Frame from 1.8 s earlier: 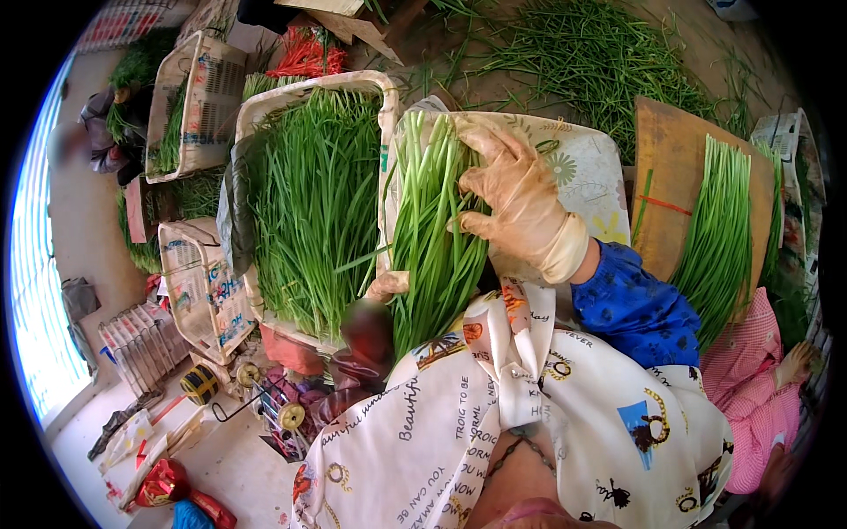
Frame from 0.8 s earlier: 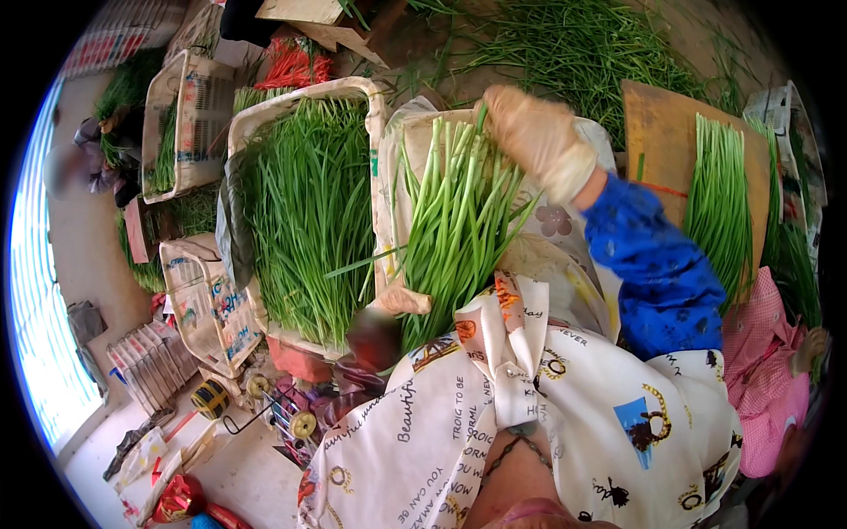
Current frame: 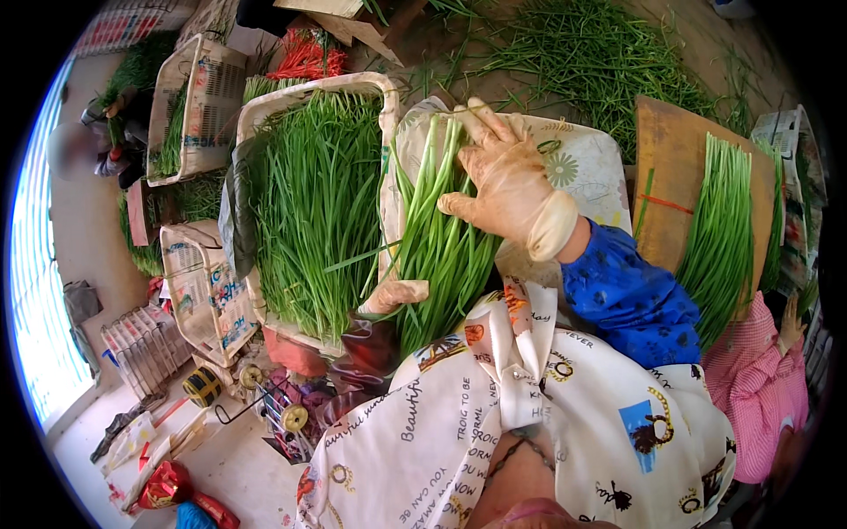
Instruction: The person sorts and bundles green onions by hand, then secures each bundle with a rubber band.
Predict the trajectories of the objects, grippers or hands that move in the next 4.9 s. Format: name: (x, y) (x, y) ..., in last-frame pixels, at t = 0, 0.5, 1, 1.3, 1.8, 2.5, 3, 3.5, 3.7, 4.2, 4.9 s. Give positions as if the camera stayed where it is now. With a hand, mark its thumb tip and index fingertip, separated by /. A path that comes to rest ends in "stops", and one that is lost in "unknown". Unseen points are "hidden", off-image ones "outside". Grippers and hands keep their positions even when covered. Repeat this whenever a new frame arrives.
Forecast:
bunch of green onions: (439, 238) (446, 239) (441, 235) (443, 236) (439, 210) (476, 218) (469, 231) (447, 203) (445, 201) (431, 202) (455, 201)
left hand: (419, 296)/(433, 246) (429, 294)/(434, 243) (396, 299)/(413, 259) (413, 300)/(418, 242) (428, 271)/(421, 207) (328, 151)/(364, 125) (450, 170)/(488, 167) (428, 164)/(467, 155) (427, 165)/(465, 154) (430, 169)/(461, 153) (443, 208)/(454, 182)
right hand: (451, 197)/(462, 157) (462, 164)/(465, 156) (527, 87)/(531, 65) (462, 180)/(454, 139) (555, 133)/(503, 143) (531, 126)/(476, 125) (603, 199)/(553, 183) (510, 115)/(475, 111) (527, 103)/(510, 78) (473, 226)/(479, 214) (504, 93)/(466, 67)

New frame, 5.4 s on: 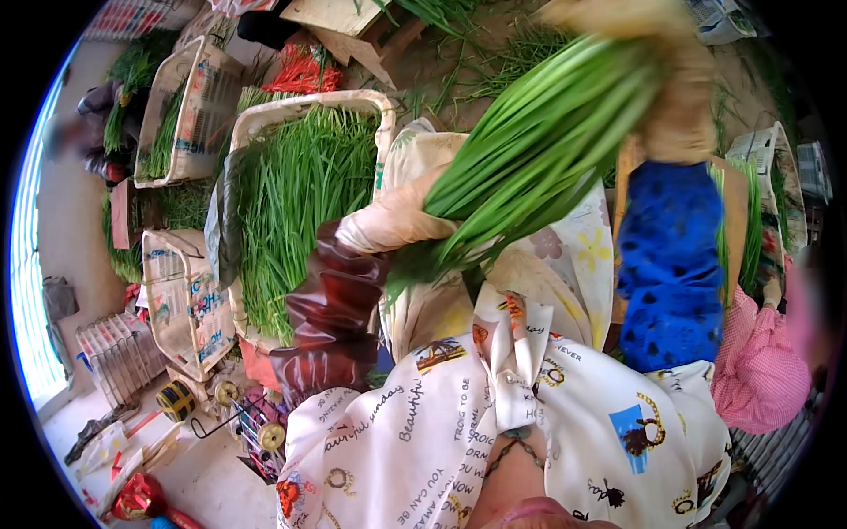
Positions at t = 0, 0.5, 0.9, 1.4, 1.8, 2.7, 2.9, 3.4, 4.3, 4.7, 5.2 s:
bunch of green onions: (536, 152) outside (609, 34) (484, 124) (463, 127) (409, 149) (404, 155) (405, 163) (475, 174) (526, 160) (449, 174)
left hand: (454, 223)/(469, 172) (593, 114)/(639, 28) (481, 184)/(489, 173) (452, 168)/(499, 173) (447, 198)/(468, 205) (392, 283)/(419, 256) (384, 276)/(414, 256) (378, 290)/(397, 277) (354, 258)/(359, 194) (317, 226)/(347, 164) (305, 226)/(328, 185)
right hand: (637, 12)/outside outside outside (442, 241)/(434, 219) (462, 246)/(459, 251) (464, 147)/(454, 144) (503, 122)/(485, 119) (659, 46)/(661, 39) (438, 147)/(400, 143) (610, 101)/(578, 83) (668, 88)/(643, 71)

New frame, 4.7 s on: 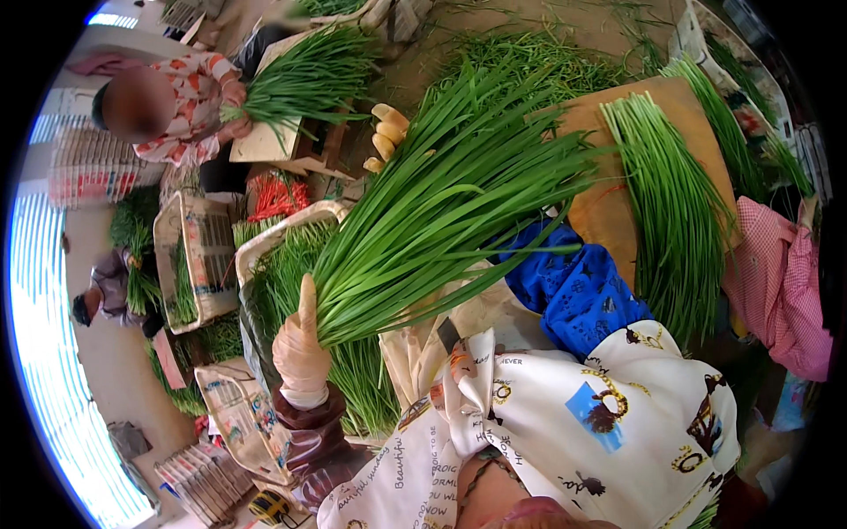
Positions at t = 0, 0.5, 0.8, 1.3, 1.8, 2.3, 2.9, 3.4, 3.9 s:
bunch of green onions: (443, 212) (402, 247) (388, 266) (387, 283) (390, 278) (405, 255) (408, 237) (610, 134) (724, 188)
left hand: (312, 331)/(305, 282) (309, 331)/(309, 297) (320, 346)/(310, 316) (325, 337)/(314, 308) (313, 327)/(322, 296) (312, 321)/(305, 301) (303, 341)/(298, 315) (385, 178)/(354, 135) (429, 170)/(421, 104)
right hand: (496, 110)/(465, 110) (547, 56)/(515, 56) (407, 198)/(396, 190) (384, 239)/(371, 234) (346, 232)/(348, 227) (274, 178)/(250, 149) (372, 316)/(317, 288) (481, 138)/(476, 102) (722, 215)/(735, 181)

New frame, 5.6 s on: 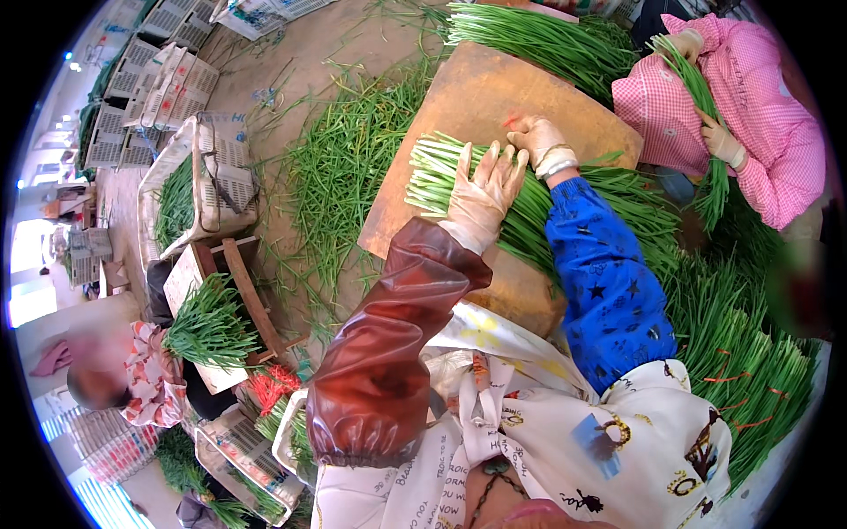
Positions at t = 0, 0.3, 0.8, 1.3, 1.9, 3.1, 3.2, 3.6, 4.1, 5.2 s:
bunch of green onions: (536, 212) (540, 207) (545, 210) (545, 210) (545, 210) (542, 212) (542, 212) (542, 210) (543, 211) (583, 207)
bunch of trimmed green onions: (532, 222) (536, 221) (534, 219) (534, 219) (534, 219) (535, 223) (535, 223) (535, 222) (534, 221) (580, 217)
red rubber band: (512, 123) (515, 128) (516, 147) (498, 142) (500, 139) (518, 146) (521, 146) (518, 151) (516, 158) (521, 188)
left hand: (501, 196)/(523, 154) (499, 208)/(519, 146) (469, 200)/(479, 180) (456, 273)/(479, 259) (462, 269)/(486, 254) (512, 181)/(504, 174) (513, 179)/(505, 173) (510, 178)/(502, 167) (507, 177)/(498, 180) (525, 210)/(524, 201)
right hand: (509, 134)/(515, 132) (515, 135)/(516, 136) (515, 153)/(513, 146) (504, 150)/(506, 144) (503, 146)/(504, 140) (509, 152)/(505, 149) (514, 152)/(509, 150) (512, 152)/(509, 160) (510, 158)/(499, 158) (532, 178)/(528, 172)

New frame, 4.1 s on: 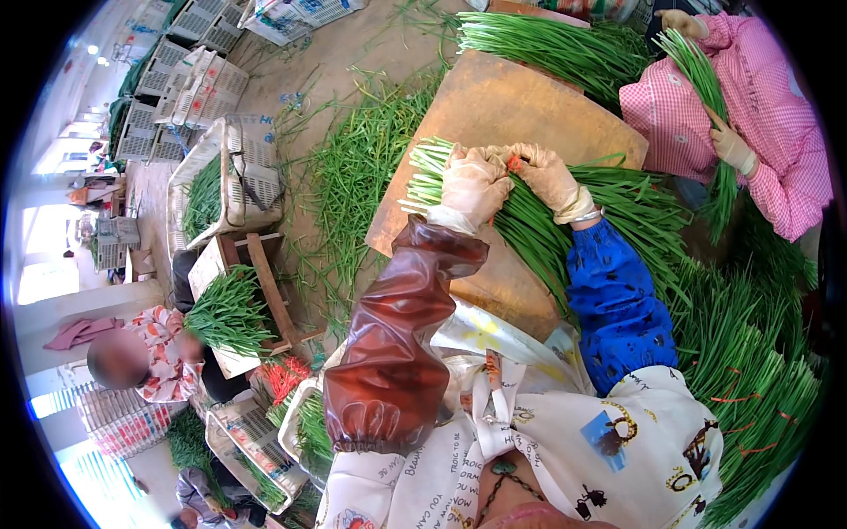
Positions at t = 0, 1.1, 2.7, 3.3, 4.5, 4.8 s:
bunch of green onions: (543, 216) (581, 211) (557, 41) (555, 128) (524, 171) (531, 166)
bunch of trimmed green onions: (533, 225) (578, 222) hidden hidden hidden hidden
red rubber band: (513, 163) (516, 191) hidden (515, 172) (485, 195) (493, 194)
left hand: (506, 182)/(498, 184) (522, 213)/(521, 205) (382, 156)/(387, 69) (477, 158)/(477, 135) (460, 188)/(464, 180) (478, 208)/(467, 174)
right hand: (510, 162)/(499, 163) (528, 182)/(524, 176) (586, 115)/(567, 96) (531, 210)/(524, 210) (520, 174)/(522, 209) (518, 175)/(518, 208)

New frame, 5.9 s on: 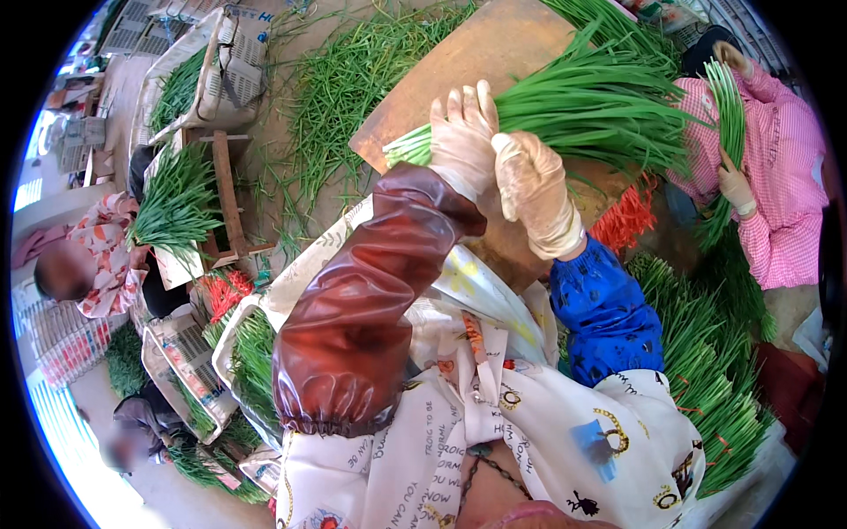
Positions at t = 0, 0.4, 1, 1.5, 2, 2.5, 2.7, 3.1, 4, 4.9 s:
bunch of green onions: (556, 116) (555, 127) (572, 154) (563, 148) (561, 143) (554, 153) (570, 165) (458, 158) (268, 389) (498, 527)
red rubber band: (503, 147) (501, 154) (519, 185) (514, 180) (505, 180) (497, 180) (535, 204) (462, 243) (311, 379) (534, 507)
left hand: (495, 141)/(481, 79) (502, 163)/(481, 90) (500, 212)/(507, 138) (502, 216)/(492, 135) (492, 209)/(475, 130) (448, 236)/(447, 172) (465, 291)/(490, 225) (423, 189)/(465, 155) (302, 423)/(285, 409) outside/(508, 527)
right hand: (505, 147)/(498, 157) (504, 218)/(513, 226) (645, 152)/(647, 134) (592, 142)/(587, 130) (500, 191)/(472, 197) (533, 190)/(508, 178) (554, 193)/(534, 176) (475, 229)/(463, 177) (360, 309)/(374, 300) (283, 331)/(289, 328)

